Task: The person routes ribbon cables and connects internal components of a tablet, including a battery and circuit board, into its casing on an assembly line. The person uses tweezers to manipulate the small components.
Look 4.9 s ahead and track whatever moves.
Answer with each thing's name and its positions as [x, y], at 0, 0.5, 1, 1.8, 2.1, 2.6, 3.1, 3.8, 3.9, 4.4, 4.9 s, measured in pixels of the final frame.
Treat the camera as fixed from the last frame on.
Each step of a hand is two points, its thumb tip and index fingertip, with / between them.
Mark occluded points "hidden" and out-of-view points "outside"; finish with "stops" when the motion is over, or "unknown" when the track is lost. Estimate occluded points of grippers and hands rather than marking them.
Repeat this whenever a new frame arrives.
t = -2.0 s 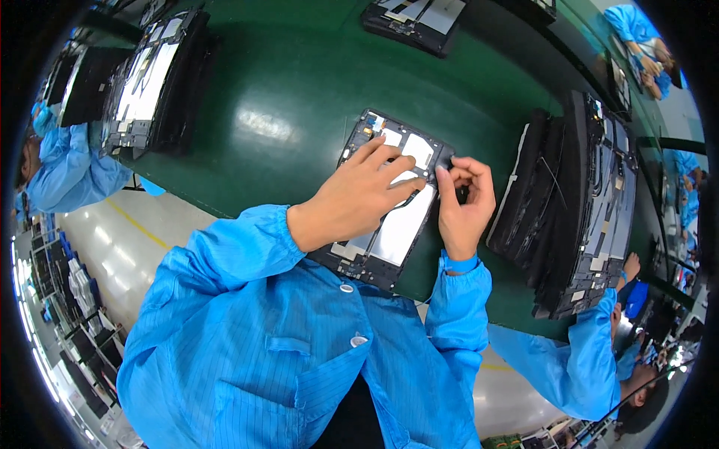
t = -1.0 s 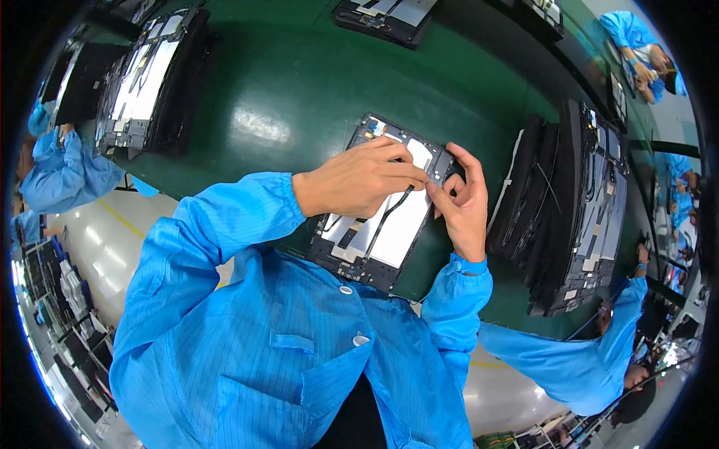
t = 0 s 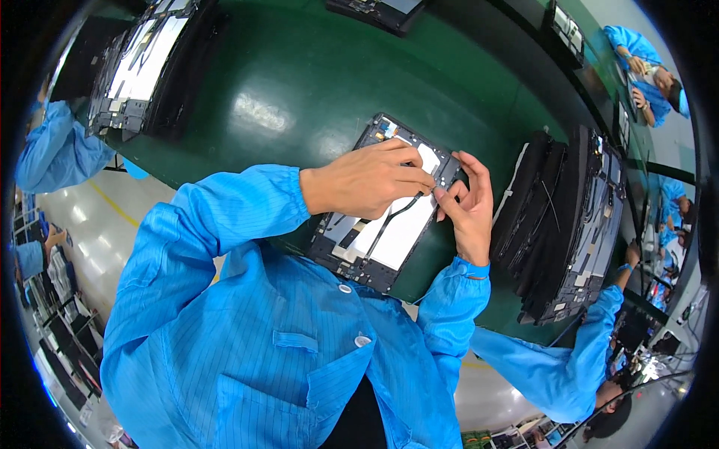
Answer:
open tablet chassis on black foam: [379, 8] [379, 8] [379, 8] [379, 8] [379, 8] outside outside [317, 9] [290, 65] [276, 98] [276, 98]
left hand: [396, 194]/[419, 190] [397, 193]/[421, 189] [396, 187]/[419, 187] [361, 151]/[362, 132] [356, 149]/[363, 136] outside outside [289, 12]/outside [262, 74]/[237, 46] [363, 168]/[367, 141] [374, 179]/[366, 124]
right hand: [435, 191]/[459, 153] [435, 191]/[460, 153] [436, 189]/[461, 152] [413, 178]/[414, 163] [422, 188]/[431, 176] [434, 189]/[433, 184] [478, 196]/[486, 199] [443, 200]/[449, 204] [436, 197]/[442, 199] [437, 177]/[444, 178] [425, 188]/[431, 195]

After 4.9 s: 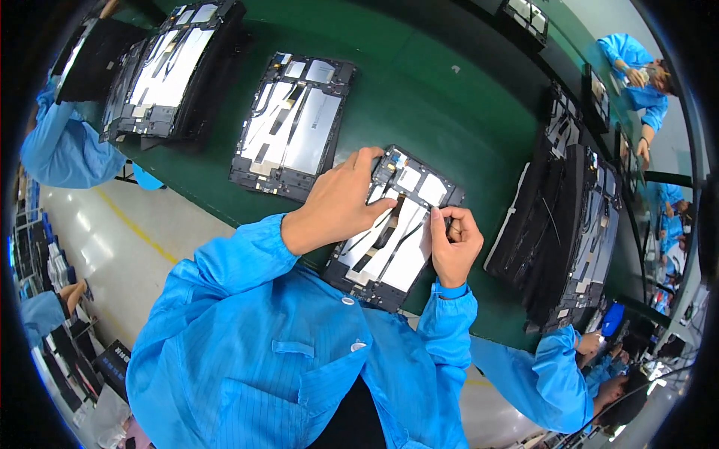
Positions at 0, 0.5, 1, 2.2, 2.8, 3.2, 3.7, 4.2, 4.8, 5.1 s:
open tablet chassis with antenna wires: [393, 229] [391, 228] [390, 224] [408, 236] [395, 227] [391, 218] [385, 217] [379, 222] stops
thin black antenna cable: hidden hidden hidden hidden hidden [437, 206] [433, 197] [413, 181] [410, 168] [408, 170]
left hand: [386, 202]/[379, 149] [365, 179]/[382, 159] [366, 153]/[381, 150] [363, 226]/[370, 215] [343, 213]/[349, 207] [340, 203]/[357, 197] [337, 213]/[359, 200] [336, 221]/[360, 201] [337, 218]/[361, 199] [338, 215]/[363, 198]
right hand: [433, 210]/[439, 217] [433, 206]/[443, 205] [433, 207]/[444, 209] [433, 210]/[441, 211] [435, 210]/[446, 214] [411, 214]/[423, 203] [406, 194]/[410, 182] [380, 169]/[381, 155] [383, 162]/[387, 148] [377, 163]/[384, 153]

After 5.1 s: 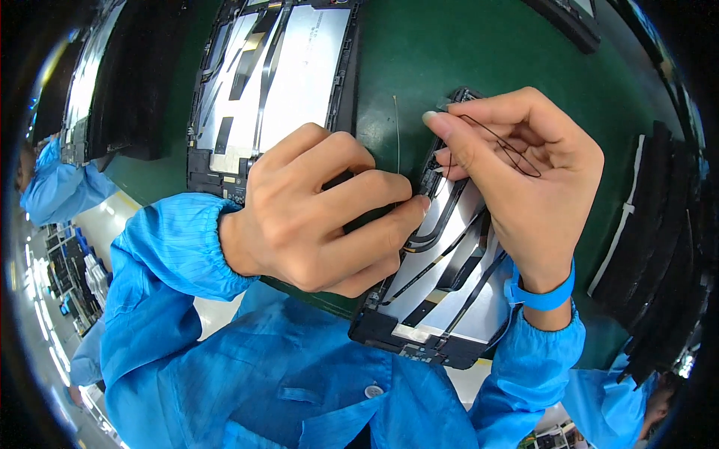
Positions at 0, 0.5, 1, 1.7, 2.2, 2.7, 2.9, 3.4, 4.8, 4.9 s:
thin black antenna cable: [503, 144] [504, 144] [442, 166] [460, 165] [451, 156] [441, 156] [427, 161] [420, 163] [396, 166] [397, 168]
left hand: [371, 230]/[415, 201] [374, 205]/[429, 182] [368, 199]/[418, 180] [349, 223]/[404, 191] [357, 214]/[413, 194] [358, 213]/[410, 193] [351, 206]/[412, 191] [348, 207]/[414, 191] [352, 200]/[408, 183] [352, 196]/[410, 184]
right hand: [439, 128]/[450, 109] [440, 120]/[459, 113] [439, 168]/[439, 121] [439, 155]/[440, 136] [446, 146]/[439, 119] [449, 137]/[441, 113] [449, 137]/[439, 116] [449, 144]/[436, 123] [439, 137]/[430, 123] [439, 139]/[430, 125]

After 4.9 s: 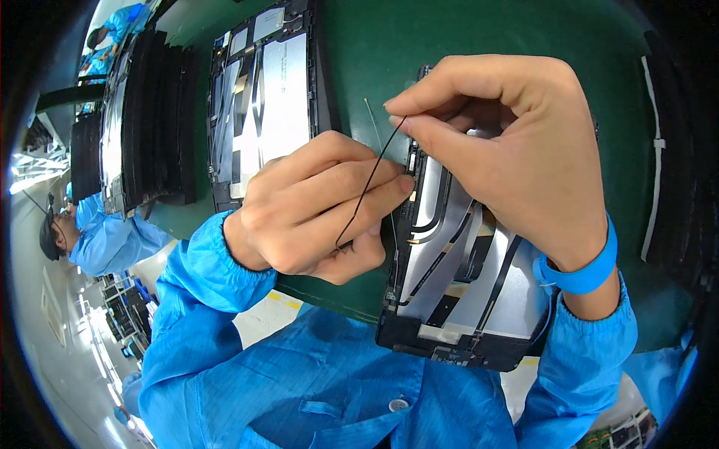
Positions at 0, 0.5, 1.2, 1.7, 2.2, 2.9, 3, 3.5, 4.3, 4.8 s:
open tablet chassis on black foam: hidden hidden hidden outside outside outside outside outside outside [119, 18]
thin black antenna cable: [377, 163] [379, 164] [385, 166] [371, 153] [349, 128] [338, 126] [336, 125] [399, 107] [386, 130] [398, 124]
left hand: [354, 202]/[402, 178] [356, 204]/[401, 176] [360, 207]/[397, 177] [356, 197]/[394, 181] [349, 187]/[391, 175] [337, 195]/[387, 178] [336, 194]/[384, 178] outside [213, 5]/[209, 19] [83, 49]/[95, 52]
right hand: [412, 124]/[397, 113] [414, 122]/[400, 111] [413, 122]/[399, 113] [413, 118]/[403, 109] [426, 113]/[414, 97] [420, 112]/[400, 96] [420, 112]/[402, 96] [421, 127]/[408, 111] [406, 142]/[393, 125] [430, 131]/[416, 115]

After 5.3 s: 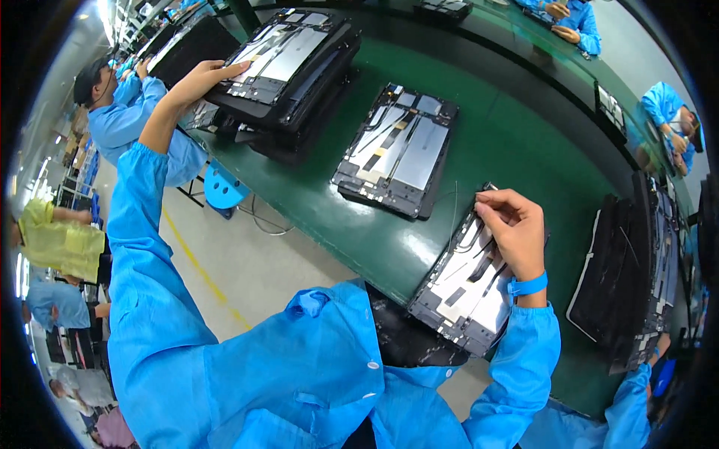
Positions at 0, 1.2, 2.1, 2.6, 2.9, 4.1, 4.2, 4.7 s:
open tablet chassis on black foam: [275, 61] [338, 63] stops
thin black antenna cable: [476, 198] [460, 213] [459, 215] [455, 208] [457, 196] [456, 186] [458, 185] [453, 202]
left hand: [245, 64]/[236, 80] [432, 231]/[454, 228] [430, 230]/[451, 226] stops

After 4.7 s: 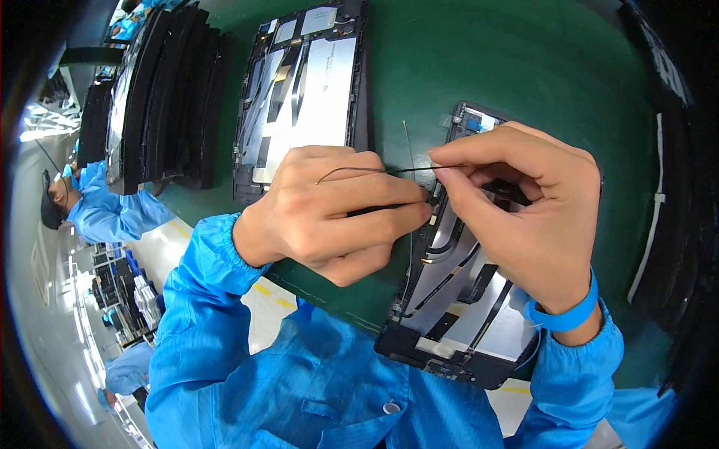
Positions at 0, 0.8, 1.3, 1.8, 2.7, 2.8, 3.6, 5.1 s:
open tablet chassis with antenna wires: [477, 258] [468, 256] [470, 259] [470, 259] [481, 268] [479, 268] [483, 263] [486, 271]
thin black antenna cable: [395, 171] [392, 156] [391, 152] [393, 120] [383, 133] [386, 128] [397, 105] [402, 115]
right hand: [452, 175]/[440, 157] [446, 176]/[440, 150] [445, 173]/[439, 151] [443, 170]/[436, 150] [437, 163]/[433, 153] [437, 165]/[433, 155] [442, 174]/[436, 155] [448, 167]/[438, 154]

